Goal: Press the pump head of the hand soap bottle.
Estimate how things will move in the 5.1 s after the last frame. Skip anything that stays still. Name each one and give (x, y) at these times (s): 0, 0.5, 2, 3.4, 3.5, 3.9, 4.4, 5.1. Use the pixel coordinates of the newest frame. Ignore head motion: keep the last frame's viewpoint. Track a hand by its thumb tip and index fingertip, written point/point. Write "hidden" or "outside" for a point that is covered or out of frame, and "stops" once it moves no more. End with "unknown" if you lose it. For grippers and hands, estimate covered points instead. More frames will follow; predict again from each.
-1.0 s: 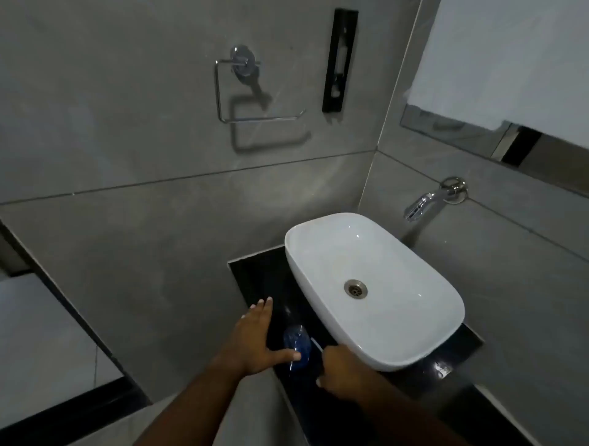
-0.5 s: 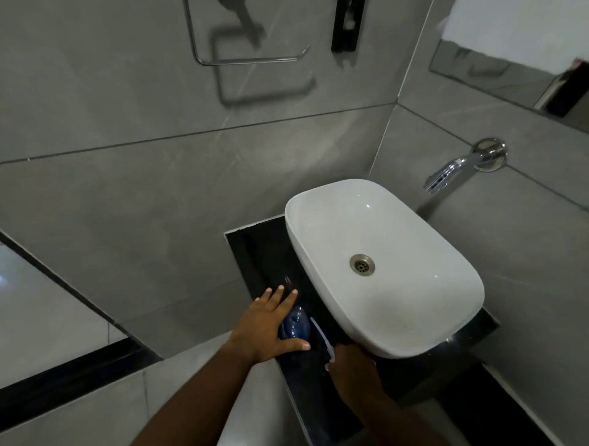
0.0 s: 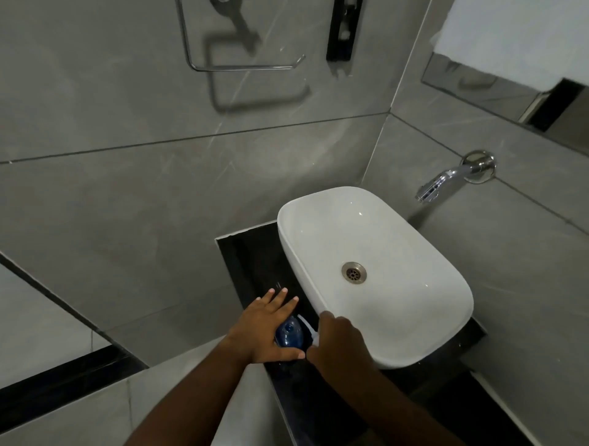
white pump head with tube: (315, 337) (312, 310) (290, 325) (286, 326) (287, 325) stops
right hand: (307, 342)/(316, 327) (300, 311)/(306, 297) (288, 330)/(284, 304) (293, 328)/(294, 319) (294, 327)/(288, 311) (289, 332)/(295, 328) (284, 334)/(285, 319) (282, 331)/(289, 325)

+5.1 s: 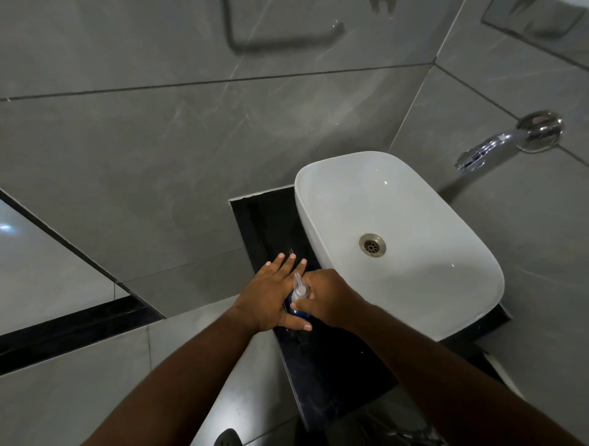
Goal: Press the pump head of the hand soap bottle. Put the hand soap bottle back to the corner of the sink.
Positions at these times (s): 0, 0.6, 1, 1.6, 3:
blue hand soap bottle: (298, 306) (297, 305) (300, 303) (299, 304) (248, 193)
white pump head with tube: (299, 290) (299, 286) (301, 286) (299, 293) (250, 181)
left hand: (313, 325)/(305, 258) (314, 326)/(304, 261) (314, 326)/(307, 263) (314, 326)/(304, 259) (256, 206)/(248, 180)
right hand: (293, 299)/(300, 294) (327, 269)/(337, 244) (290, 293)/(297, 282) (302, 297)/(303, 275) (254, 188)/(251, 189)

